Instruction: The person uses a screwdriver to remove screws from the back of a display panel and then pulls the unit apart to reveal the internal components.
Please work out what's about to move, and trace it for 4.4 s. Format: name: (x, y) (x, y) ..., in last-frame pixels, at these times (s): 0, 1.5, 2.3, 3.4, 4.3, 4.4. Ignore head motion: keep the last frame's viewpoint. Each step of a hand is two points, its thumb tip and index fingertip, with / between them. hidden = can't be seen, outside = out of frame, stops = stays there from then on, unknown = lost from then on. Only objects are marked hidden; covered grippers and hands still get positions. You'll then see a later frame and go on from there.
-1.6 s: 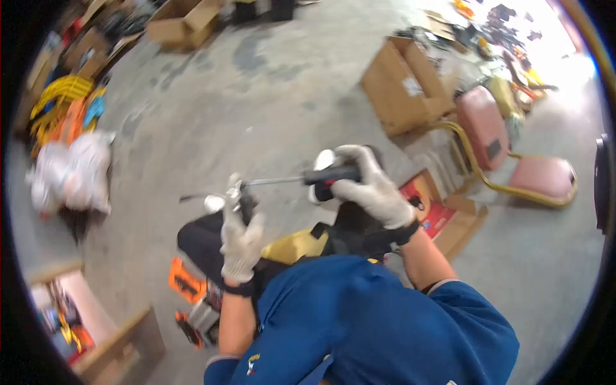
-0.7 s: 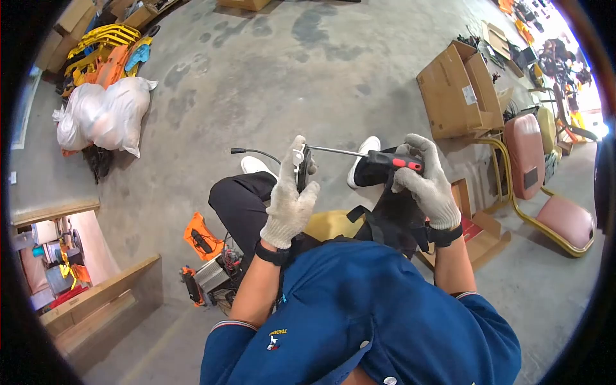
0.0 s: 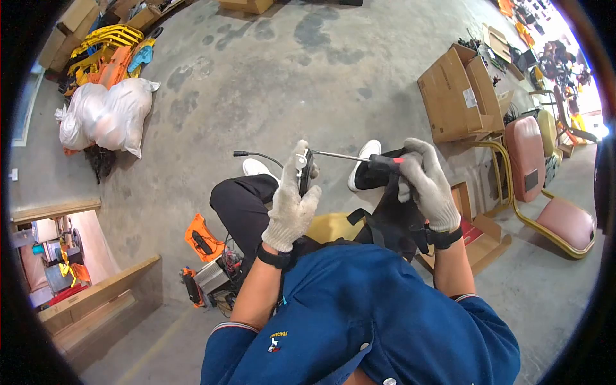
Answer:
black and red screwdriver: (374, 162) (369, 162) (358, 155) (329, 157) (330, 150) (330, 143)
black display panel with cable: (305, 171) (304, 173) (297, 167) (281, 162) (286, 157) (285, 156)
left hand: (314, 192)/(301, 145) (312, 189)/(296, 146) (303, 183)/(290, 144) (286, 166)/(272, 151) (294, 165)/(298, 160) (294, 162)/(299, 159)
right hand: (404, 167)/(407, 144) (398, 164)/(399, 148) (387, 151)/(389, 138) (328, 155)/(337, 156) (332, 147)/(338, 148) (337, 143)/(340, 142)

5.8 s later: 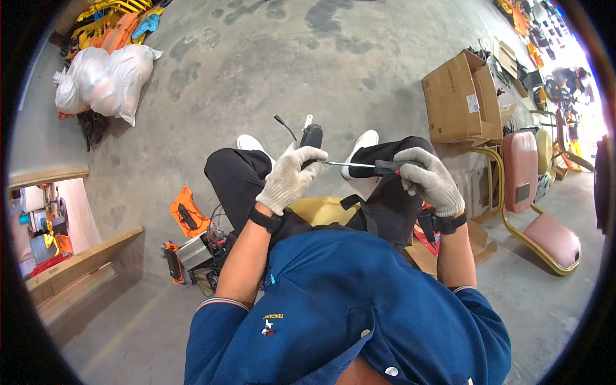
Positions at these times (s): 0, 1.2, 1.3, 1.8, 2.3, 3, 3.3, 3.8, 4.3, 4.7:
black and red screwdriver: (379, 167) (382, 161) (387, 154) (388, 144) (386, 143) (386, 143) (386, 143) (387, 143) stops
black display panel with cable: (310, 146) (315, 146) (316, 150) (317, 146) (320, 145) stops
left hand: (319, 166)/(322, 156) (321, 168)/(324, 156) (322, 165)/(316, 134) (327, 165)/(320, 131) (328, 165)/(317, 124) (326, 165)/(316, 122) (327, 164)/(315, 122) (329, 163)/(317, 120) (326, 165)/(315, 121) (325, 163)/(312, 122)
right hand: (405, 168)/(397, 161) (406, 169)/(407, 152) (410, 165)/(411, 149) (411, 160)/(414, 143) (410, 160)/(414, 142) (411, 159)/(415, 142) (412, 159)/(415, 142) (415, 153)/(418, 135) (413, 153)/(419, 136) (410, 157)/(418, 135)

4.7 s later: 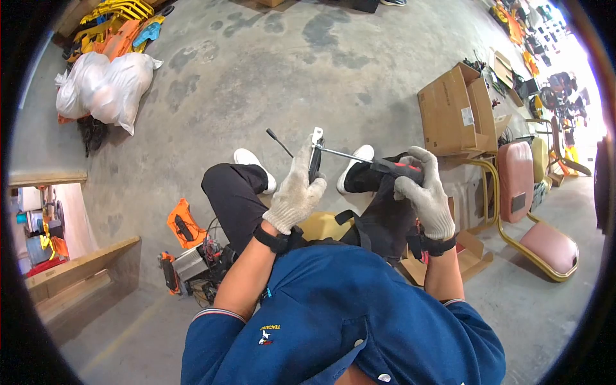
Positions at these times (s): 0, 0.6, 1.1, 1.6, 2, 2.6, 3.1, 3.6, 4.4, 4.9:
black and red screwdriver: (376, 165) (374, 164) (374, 163) (373, 164) (373, 166) (373, 165) (372, 166) (370, 165) (346, 127) (325, 162)
black display panel with cable: (315, 160) (314, 160) (314, 162) (314, 163) (314, 162) (315, 163) (314, 163) (313, 164) (262, 137) (263, 135)
left hand: (319, 181)/(307, 139) (317, 180)/(306, 138) (317, 182)/(306, 138) (316, 179)/(305, 137) (316, 181)/(306, 138) (315, 181)/(306, 138) (317, 182)/(307, 141) (315, 181)/(305, 140) (267, 147)/(264, 132) (267, 141)/(268, 129)
right hand: (402, 175)/(411, 152) (400, 177)/(409, 151) (400, 173)/(408, 155) (401, 171)/(407, 156) (398, 176)/(402, 161) (400, 172)/(402, 160) (402, 167)/(402, 156) (398, 168)/(399, 159) (360, 124)/(360, 126) (327, 162)/(332, 161)

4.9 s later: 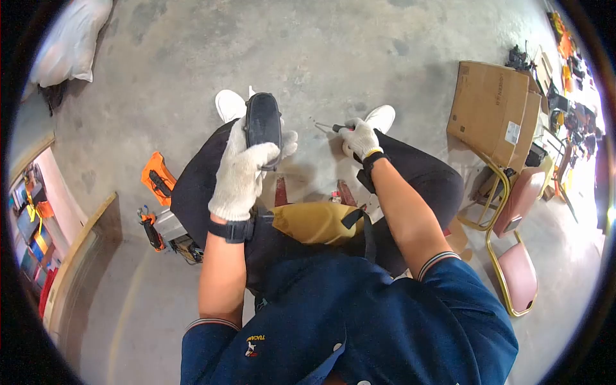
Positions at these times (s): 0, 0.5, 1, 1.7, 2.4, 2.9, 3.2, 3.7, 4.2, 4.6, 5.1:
black and red screwdriver: (338, 128) (334, 126) (363, 126) (415, 230) (416, 240) (419, 247) (422, 246) (434, 250) (421, 259) (421, 265) (414, 245)
black display panel with cable: (263, 129) (284, 127) (278, 126) (328, 191) (335, 197) (338, 199) (338, 196) (344, 208) (344, 205) (346, 210) (340, 204)
left hand: (272, 149)/(271, 112) (295, 138)/(275, 100) (291, 137)/(296, 127) (333, 220)/(343, 202) (338, 225)/(346, 214) (341, 227)/(346, 215) (340, 227)/(348, 205) (347, 242)/(346, 187) (343, 240)/(343, 184) (348, 242)/(343, 195) (338, 232)/(333, 181)
right hand: (341, 129)/(347, 126) (337, 128)/(342, 123) (379, 130)/(375, 127) (442, 242)/(433, 227) (441, 253)/(436, 236) (443, 263)/(448, 240) (444, 264)/(451, 241) (449, 272)/(463, 247) (438, 278)/(454, 254) (439, 277)/(460, 263) (437, 270)/(451, 234)

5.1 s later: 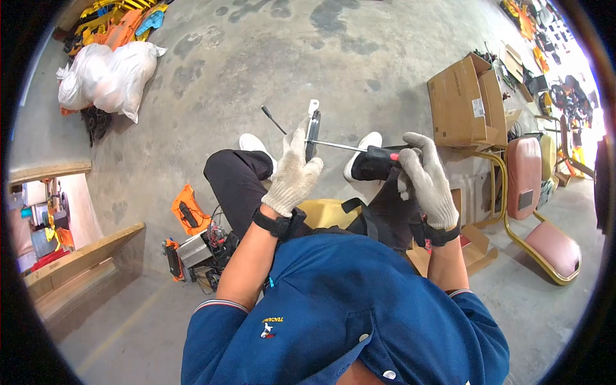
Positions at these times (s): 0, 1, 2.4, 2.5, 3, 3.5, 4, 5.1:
black and red screwdriver: (372, 152) (370, 154) (369, 159) (368, 160) (396, 131) (385, 143) (374, 142) (325, 159)
black display panel with cable: (312, 137) (310, 137) (313, 140) (313, 140) (319, 148) (339, 172) (324, 141) (276, 139)
left hand: (315, 159)/(305, 124) (313, 158)/(301, 121) (311, 163)/(303, 120) (312, 164)/(304, 121) (316, 168)/(311, 133) (326, 186)/(335, 152) (313, 136)/(314, 123) (281, 135)/(271, 123)
right hand: (399, 164)/(405, 144) (398, 159)/(404, 141) (394, 164)/(391, 157) (395, 165)/(391, 157) (416, 153)/(405, 142) (371, 161)/(367, 150) (350, 155)/(346, 144) (321, 162)/(330, 169)

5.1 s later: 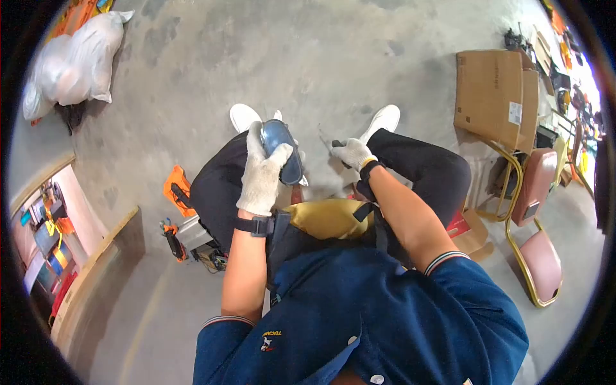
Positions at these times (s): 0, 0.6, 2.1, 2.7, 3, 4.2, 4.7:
black and red screwdriver: (336, 144) (332, 134) (367, 163) (383, 215) (385, 220) (392, 231) (397, 236)
black display panel with cable: (281, 151) (295, 150) (284, 154) (309, 188) stops
left hand: (289, 149)/(272, 122) (302, 162)/(310, 147) (291, 145)/(299, 140) (311, 178)/(326, 173) (312, 179)/(327, 176) (328, 199)/(335, 194) (323, 203)/(329, 195)
right hand: (332, 149)/(341, 155) (328, 139)/(334, 144) (374, 183)/(368, 166) (395, 240)/(388, 210) (397, 244)/(389, 213) (408, 257)/(397, 225) (406, 258)/(408, 230)

